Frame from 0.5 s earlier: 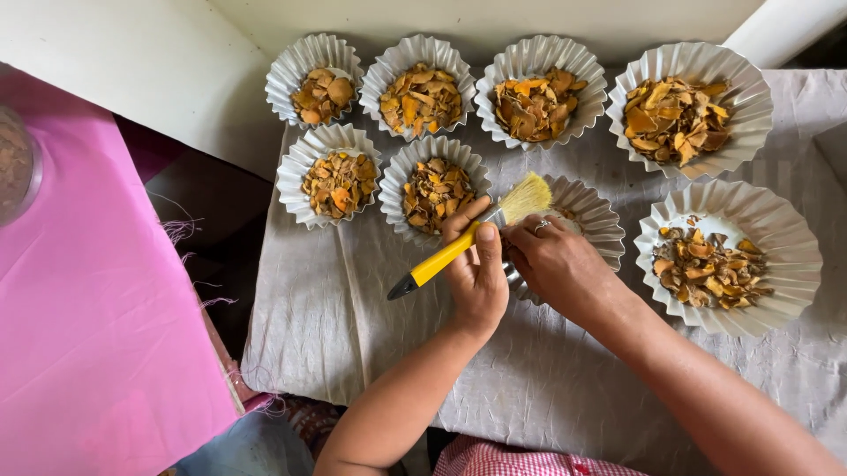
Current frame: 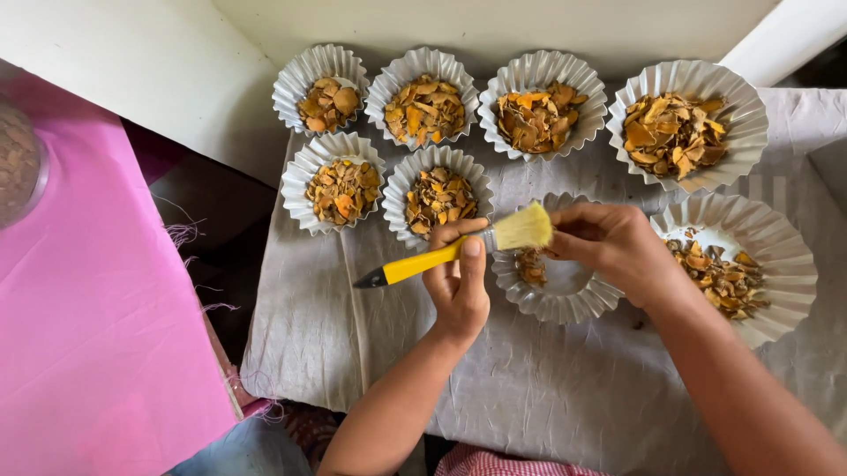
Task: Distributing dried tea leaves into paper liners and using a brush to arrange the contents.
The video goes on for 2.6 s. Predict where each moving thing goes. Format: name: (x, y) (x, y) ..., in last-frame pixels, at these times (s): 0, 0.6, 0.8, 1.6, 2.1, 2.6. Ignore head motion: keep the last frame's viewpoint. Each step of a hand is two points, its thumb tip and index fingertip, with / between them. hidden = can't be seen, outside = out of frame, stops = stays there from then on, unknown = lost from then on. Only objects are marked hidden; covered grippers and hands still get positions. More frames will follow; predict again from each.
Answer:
yellow-handled paintbrush: (453, 251) (463, 239) (477, 247) (561, 213) (535, 239) (476, 257)
pinch of dried leaf pieces: (551, 243) (600, 233) (689, 261) hidden hidden hidden
left hand: (477, 241)/(484, 225) (492, 235)/(501, 236) (510, 243)/(513, 238) (578, 215)/(560, 229) (556, 255)/(550, 252) (499, 248)/(498, 218)
right hand: (548, 243)/(545, 226) (620, 247)/(606, 227) (703, 275)/(695, 251) (614, 315)/(616, 304) (615, 318)/(613, 304) (556, 272)/(559, 237)

